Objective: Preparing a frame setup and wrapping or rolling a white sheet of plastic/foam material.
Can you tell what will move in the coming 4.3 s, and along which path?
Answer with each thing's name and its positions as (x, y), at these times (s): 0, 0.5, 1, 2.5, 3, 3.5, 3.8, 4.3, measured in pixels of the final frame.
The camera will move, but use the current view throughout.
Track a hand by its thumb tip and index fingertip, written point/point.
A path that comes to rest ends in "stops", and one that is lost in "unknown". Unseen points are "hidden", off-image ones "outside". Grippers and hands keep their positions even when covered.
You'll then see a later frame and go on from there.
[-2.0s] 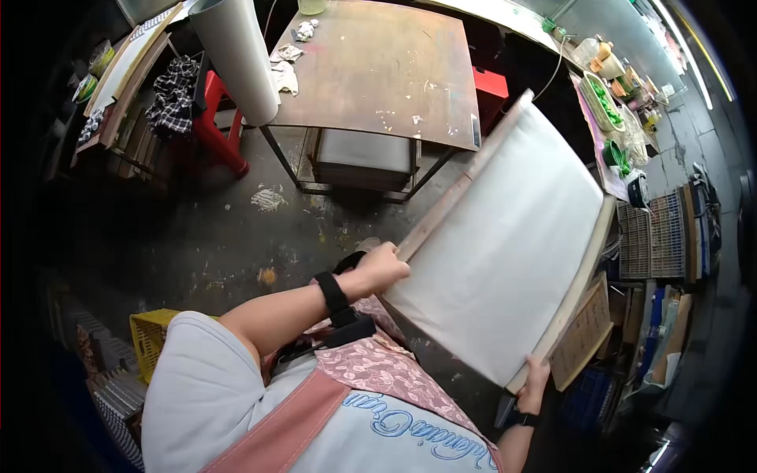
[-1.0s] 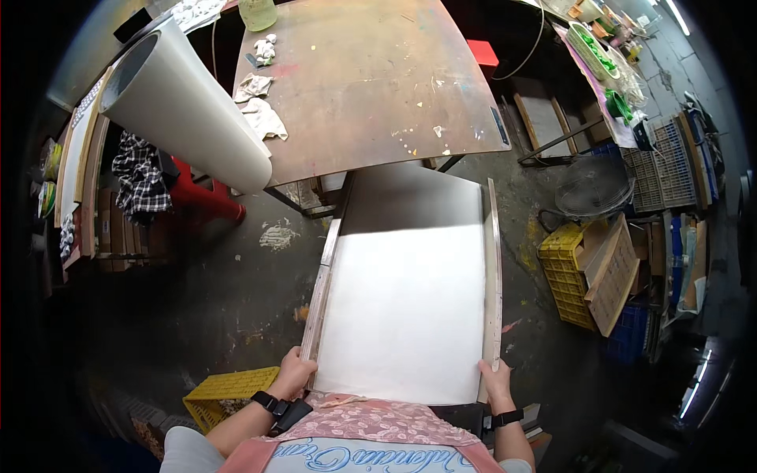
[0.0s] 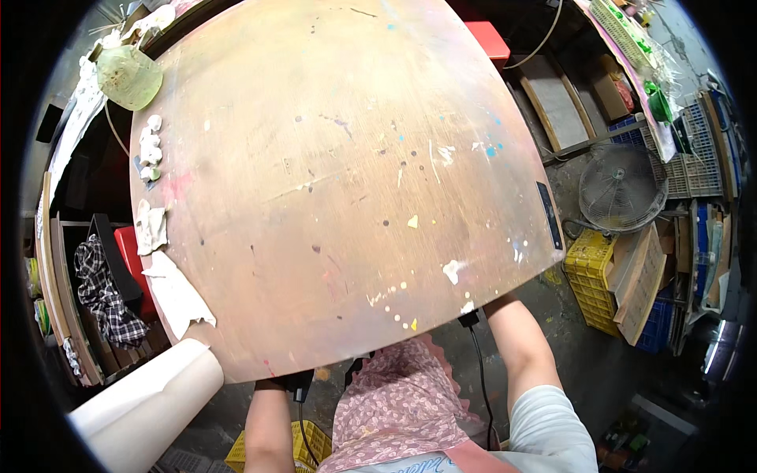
left hand: (279, 323)/(269, 313) (276, 364)/(268, 355) (272, 345)/(265, 334) (257, 378)/(255, 374) (468, 310)/(454, 324) (612, 383)/(609, 381) (628, 330)/(627, 328) (615, 358)/(615, 356)
right hand: (439, 243)/(441, 226) (430, 179)/(429, 166) (424, 177)/(424, 168) (469, 448)/(471, 447) (510, 441)/(505, 438) (535, 435)/(529, 433) (526, 442)/(525, 440) (543, 445)/(541, 443)

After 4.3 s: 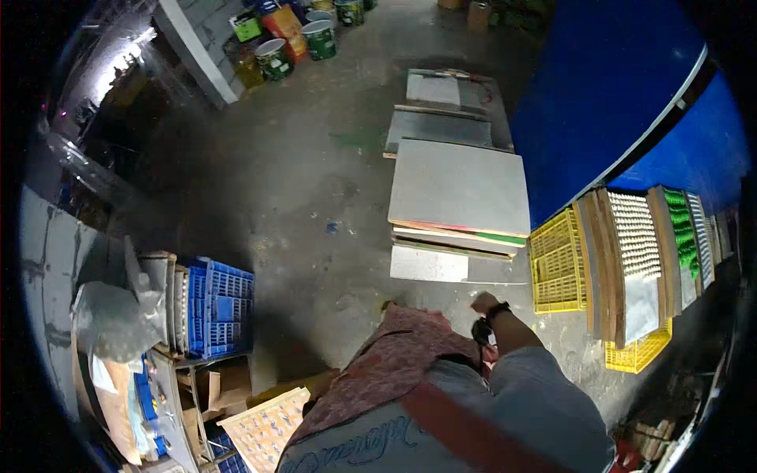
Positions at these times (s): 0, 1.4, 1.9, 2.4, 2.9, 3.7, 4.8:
wooden tray with wrinkled white lining: (440, 129) (440, 129) (440, 129) (440, 129) (440, 159) (425, 77) (337, 292)
left hand: (331, 382)/(330, 382) (323, 133)/(324, 137) (354, 121)/(353, 125) (362, 94)/(364, 95) (351, 107)/(353, 108) (349, 51)/(348, 57) (401, 189)/(386, 195)
right hand: (472, 308)/(473, 310) (388, 156)/(391, 160) (373, 205)/(371, 207) (369, 138)/(369, 142) (388, 175)/(389, 180) (406, 76)/(403, 76) (234, 260)/(239, 265)

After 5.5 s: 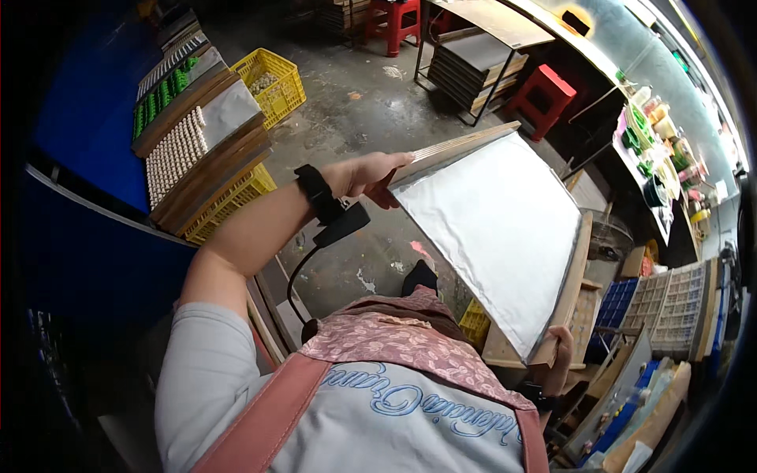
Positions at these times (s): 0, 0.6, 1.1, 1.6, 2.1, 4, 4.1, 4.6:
wooden tray with wrinkled white lining: (503, 231) (498, 34) (496, 12) (490, 8) (484, 19) (501, 21) stops
flat black blade: hidden hidden hidden hidden hidden (516, 61) (516, 61) (486, 53)
left hand: (411, 157)/(413, 183) (406, 10)/(413, 22) outside/(438, 9) (434, 0)/(437, 9) (435, 18)/(431, 22) (495, 49)/(496, 55) (496, 50)/(498, 55) (498, 45)/(501, 47)
right hand: (556, 339)/(553, 328) (545, 77)/(543, 80) (528, 53)/(526, 55) (508, 42)/(508, 46) (477, 34)/(485, 33) (512, 61)/(514, 65) (512, 61)/(514, 65) (481, 51)/(481, 53)

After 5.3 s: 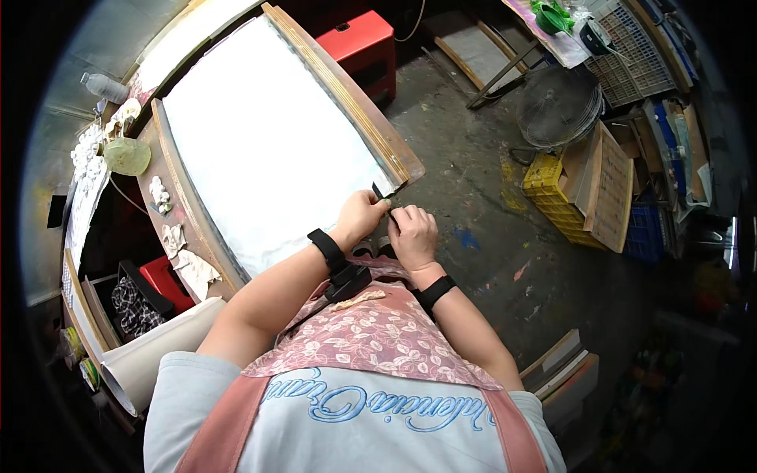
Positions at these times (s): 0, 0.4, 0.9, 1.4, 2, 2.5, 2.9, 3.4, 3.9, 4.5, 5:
flat black blade: (382, 200) (386, 202) (382, 196) (380, 193) (395, 191) (435, 222) (423, 180) (410, 150) hidden hidden hidden
left hand: (391, 202)/(380, 211) (382, 195)/(372, 207) (370, 186)/(359, 189) (367, 187)/(357, 190) (366, 188)/(356, 190) (380, 200)/(383, 183) (381, 206)/(393, 182) (381, 220)/(392, 196) (300, 296)/(293, 287) (330, 373)/(334, 371) (165, 415)/(147, 424)
right hand: (393, 220)/(399, 218) (388, 222)/(387, 228) (390, 211)/(390, 214) (389, 209)/(390, 211) (407, 205)/(407, 207) (445, 235)/(444, 239) (441, 184)/(439, 186) (412, 153)/(416, 148) (325, 140)/(334, 144) (289, 186)/(283, 180) (272, 237)/(266, 230)

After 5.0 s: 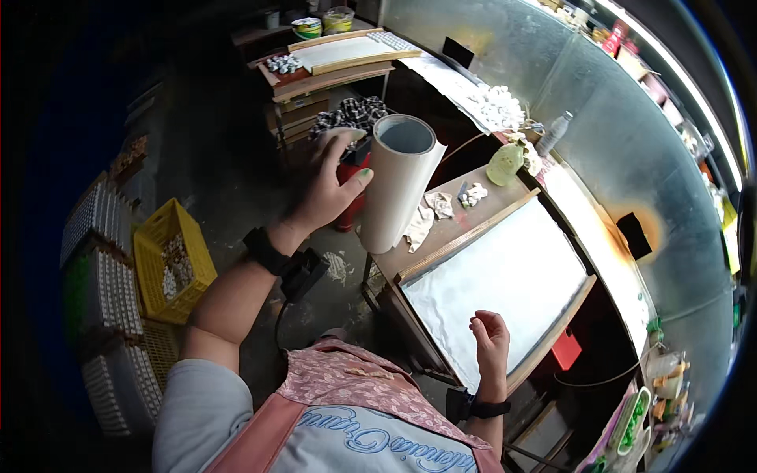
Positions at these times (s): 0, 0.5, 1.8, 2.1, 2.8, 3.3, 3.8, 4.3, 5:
roll of white sheet: (396, 183) (378, 172) (437, 328) (475, 317) (465, 334) (469, 344) (481, 376) (470, 359) (463, 339)
rubber band: hidden hidden (382, 244) (389, 245) (402, 246) stops
left hand: (364, 170)/(358, 136) (397, 80)/(378, 100) (380, 195)/(399, 215) (412, 273)/(427, 248) (460, 304)/(454, 298) (458, 310)/(450, 295) (489, 314)/(479, 295) (471, 290)/(480, 266) (462, 267)/(469, 262)
right hand: (475, 319)/(476, 313) (464, 297)/(468, 291) (481, 319)/(481, 324) (501, 332)/(500, 334) (498, 331)/(528, 327) (493, 314)/(498, 315) (512, 327)/(514, 330) (496, 310)/(498, 309) (495, 342)/(501, 337)

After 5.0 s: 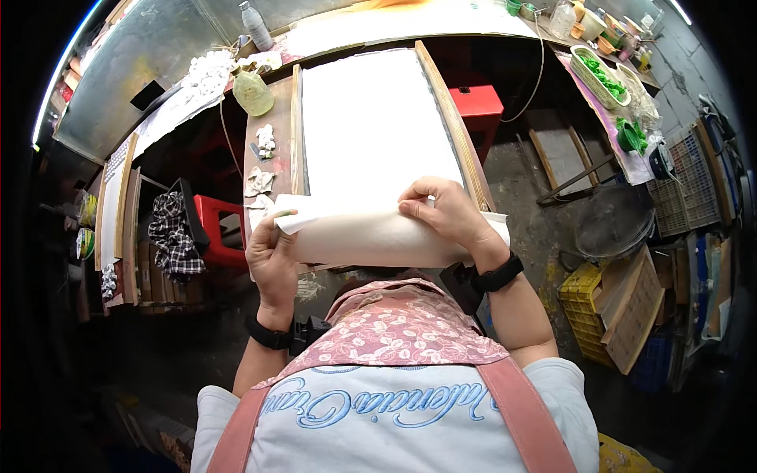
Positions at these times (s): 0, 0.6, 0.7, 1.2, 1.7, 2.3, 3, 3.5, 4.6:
roll of white sheet: (390, 233) (406, 240) (410, 239) (383, 232) (376, 239) (384, 241) (396, 273) (405, 281) (409, 291)
left hand: (291, 226)/(292, 212) (308, 222)/(312, 217) (312, 221)/(315, 218) (286, 223)/(287, 214) (265, 235)/(269, 230) (293, 240)/(297, 239) (308, 278)/(313, 277) (326, 280)/(328, 277) (298, 250)/(284, 251)
right hand: (403, 210)/(403, 197) (408, 208)/(412, 213) (408, 207)/(411, 215) (426, 199)/(427, 162) (442, 200)/(448, 200) (448, 194)/(450, 193) (471, 248)/(472, 236) (476, 246)/(476, 249) (487, 247)/(490, 247)

